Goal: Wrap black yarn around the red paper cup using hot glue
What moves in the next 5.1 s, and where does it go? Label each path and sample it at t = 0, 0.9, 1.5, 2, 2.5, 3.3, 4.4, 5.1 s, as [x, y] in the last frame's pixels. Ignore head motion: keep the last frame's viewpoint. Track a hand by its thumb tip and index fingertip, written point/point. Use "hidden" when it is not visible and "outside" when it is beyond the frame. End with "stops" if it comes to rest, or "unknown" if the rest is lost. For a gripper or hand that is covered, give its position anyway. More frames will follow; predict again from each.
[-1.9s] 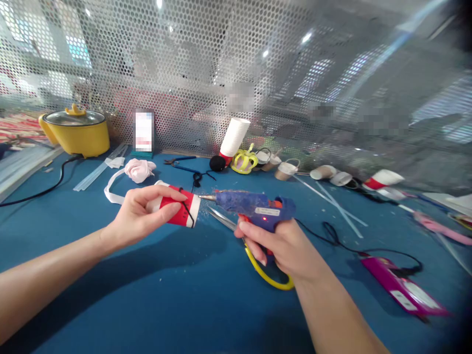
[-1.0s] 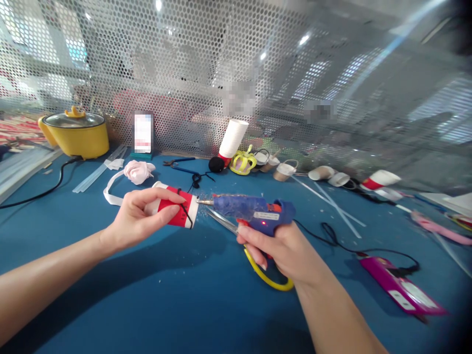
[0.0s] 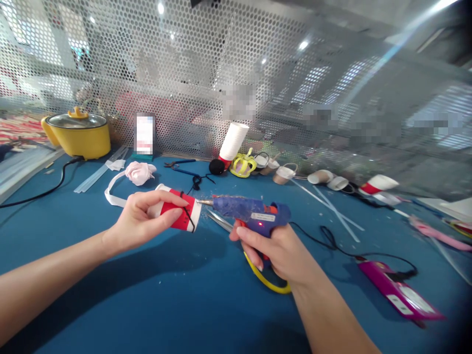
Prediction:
red and white paper cup: [178, 209] [178, 212] [175, 211] [178, 212] [176, 213] [176, 212] [170, 203] [183, 223]
blue hot glue gun: [251, 213] [252, 216] [249, 222] [251, 213] [249, 221] [251, 218] [230, 198] [244, 208]
strand of black yarn: [189, 215] [190, 216] [188, 210] [190, 216] [189, 212] [189, 212] [186, 211] [195, 237]
left hand: [182, 213]/[186, 208] [182, 206]/[185, 203] [179, 199]/[181, 196] [181, 207]/[186, 204] [180, 202]/[182, 198] [180, 202]/[182, 198] [174, 205]/[181, 201] [185, 233]/[197, 231]
right hand: [234, 226]/[234, 231] [232, 229]/[234, 232] [232, 235]/[233, 243] [234, 226]/[234, 231] [230, 234]/[232, 241] [232, 231]/[233, 237] [229, 194]/[236, 199] [183, 202]/[186, 204]

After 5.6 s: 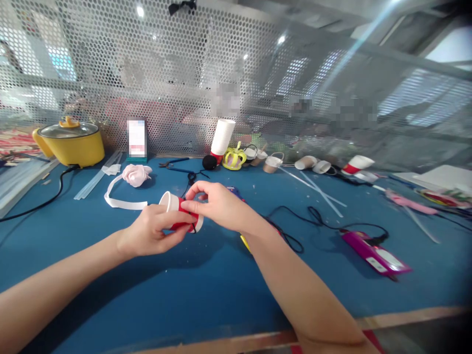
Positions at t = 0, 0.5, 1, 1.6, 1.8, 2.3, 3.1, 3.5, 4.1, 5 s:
strand of black yarn: [194, 225] [199, 209] stops
left hand: [184, 225]/[198, 225] [186, 208]/[189, 202] [187, 210]/[189, 205] [185, 211]/[189, 207] [184, 210]/[188, 207] [184, 209]/[187, 207] [181, 207]/[186, 205] stops
right hand: [182, 203]/[188, 205] [199, 181]/[201, 179] [201, 179]/[199, 178] [199, 183]/[197, 181] [198, 185]/[196, 184] [198, 186]/[196, 186] [194, 188]/[193, 190] [194, 189]/[192, 190] stops

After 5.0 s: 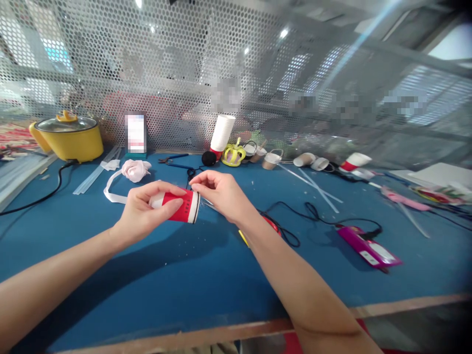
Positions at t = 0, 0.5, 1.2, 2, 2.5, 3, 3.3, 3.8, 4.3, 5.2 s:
red and white paper cup: [176, 205] [180, 200] [185, 212] [189, 220] [182, 210] [178, 204] stops
blue hot glue gun: hidden hidden [229, 189] [229, 189] [228, 190] [237, 182] [232, 198] [228, 203] [231, 204] [234, 201]
strand of black yarn: [198, 206] [202, 200] [202, 210] [200, 219] [193, 213] [188, 205] stops
left hand: [180, 199]/[185, 196] [184, 210]/[189, 207] [189, 205]/[194, 201] [189, 212]/[198, 210] [186, 201]/[190, 204] [181, 195]/[185, 197] [180, 194]/[182, 195] [179, 194]/[183, 195] [179, 192]/[181, 192] [180, 194]/[184, 195]
right hand: [191, 186]/[190, 187] [202, 181]/[206, 199] [212, 190]/[203, 198] [209, 196]/[189, 191] [233, 197]/[234, 195] [228, 194]/[228, 194] [223, 211]/[230, 218] [223, 214]/[233, 226] [225, 215]/[234, 226] [226, 212]/[237, 226]

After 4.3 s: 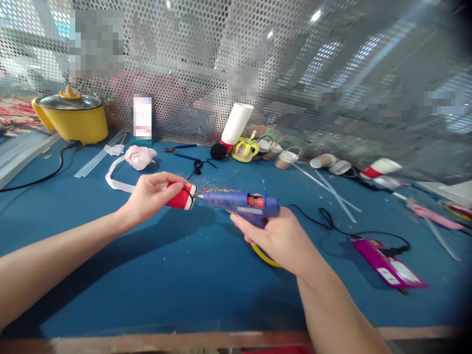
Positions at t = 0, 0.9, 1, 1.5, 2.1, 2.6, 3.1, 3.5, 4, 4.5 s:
red and white paper cup: [179, 195] [182, 196] [182, 196] [181, 197] [179, 204] stops
blue hot glue gun: [243, 204] [246, 201] [246, 205] [241, 205] [225, 205] stops
strand of black yarn: [190, 197] [193, 198] [193, 199] [192, 199] [187, 206] stops
left hand: [185, 185]/[186, 185] [186, 188]/[190, 188] [186, 187]/[190, 189] [187, 190]/[191, 191] [185, 196]/[187, 199] stops
right hand: [234, 215]/[243, 229] [236, 212]/[247, 229] [235, 214]/[239, 224] [232, 215]/[236, 219] [223, 216]/[229, 224] [222, 218]/[232, 229] stops

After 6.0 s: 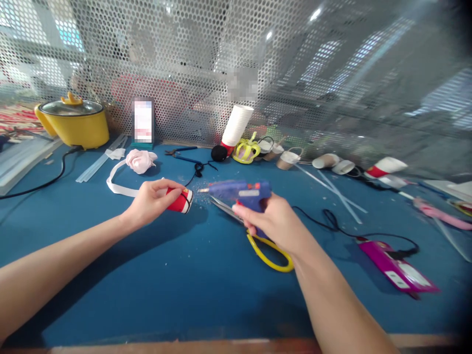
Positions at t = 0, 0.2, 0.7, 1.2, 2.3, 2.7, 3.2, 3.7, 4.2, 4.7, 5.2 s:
red and white paper cup: [177, 199] [177, 194] [180, 194] [181, 200] [185, 202] [185, 203] [186, 204] [186, 203] [183, 202] [180, 196] [181, 198]
blue hot glue gun: [240, 193] [251, 169] [235, 187] stops
strand of black yarn: [188, 201] [187, 196] [192, 199] [195, 204] [203, 201] [204, 201] [204, 202] [203, 202] [201, 203] [198, 195] [199, 198]
left hand: [183, 190]/[185, 193] [181, 185]/[183, 186] [183, 188]/[185, 177] [182, 185]/[187, 181] [179, 188]/[189, 184] [180, 189]/[189, 185] [181, 192]/[190, 187] [180, 191]/[189, 187] [181, 183]/[187, 180] [178, 180]/[181, 174] [178, 183]/[183, 176]
right hand: [233, 204]/[238, 203] [244, 175]/[247, 186] [218, 174]/[222, 177] [192, 193]/[197, 196] [201, 185]/[202, 181] [204, 183]/[204, 179] [202, 186]/[201, 183] [200, 188]/[200, 185] [208, 181]/[205, 178] [199, 202]/[198, 203] [198, 206]/[199, 206]

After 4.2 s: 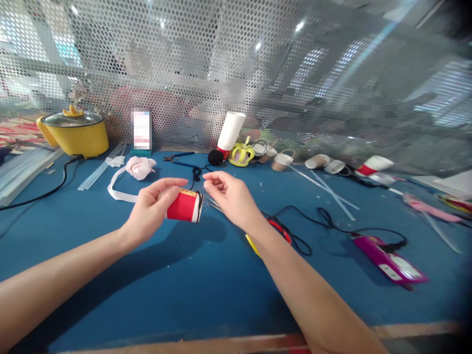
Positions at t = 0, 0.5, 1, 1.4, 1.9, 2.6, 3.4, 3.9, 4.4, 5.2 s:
red and white paper cup: [183, 205] [179, 200] [181, 201] [182, 201] [182, 201] [180, 203] [189, 201] [188, 209] [187, 213] [181, 213]
strand of black yarn: [200, 206] [196, 198] [197, 200] [197, 199] [197, 199] [197, 202] [206, 201] [202, 210] [200, 214] [190, 214]
left hand: [180, 187]/[186, 184] [177, 184]/[180, 179] [178, 187]/[182, 181] [179, 188]/[184, 182] [178, 188]/[183, 182] [178, 188]/[182, 181] [188, 203]/[194, 185] [190, 203]/[197, 194] [187, 204]/[198, 204] [186, 200]/[187, 203]
right hand: [205, 184]/[202, 182] [197, 204]/[197, 206] [197, 209]/[198, 209] [199, 208]/[199, 210] [199, 207]/[199, 209] [196, 208]/[199, 209] [203, 192]/[210, 202] [207, 186]/[196, 195] [214, 183]/[200, 190] [233, 199]/[232, 196]

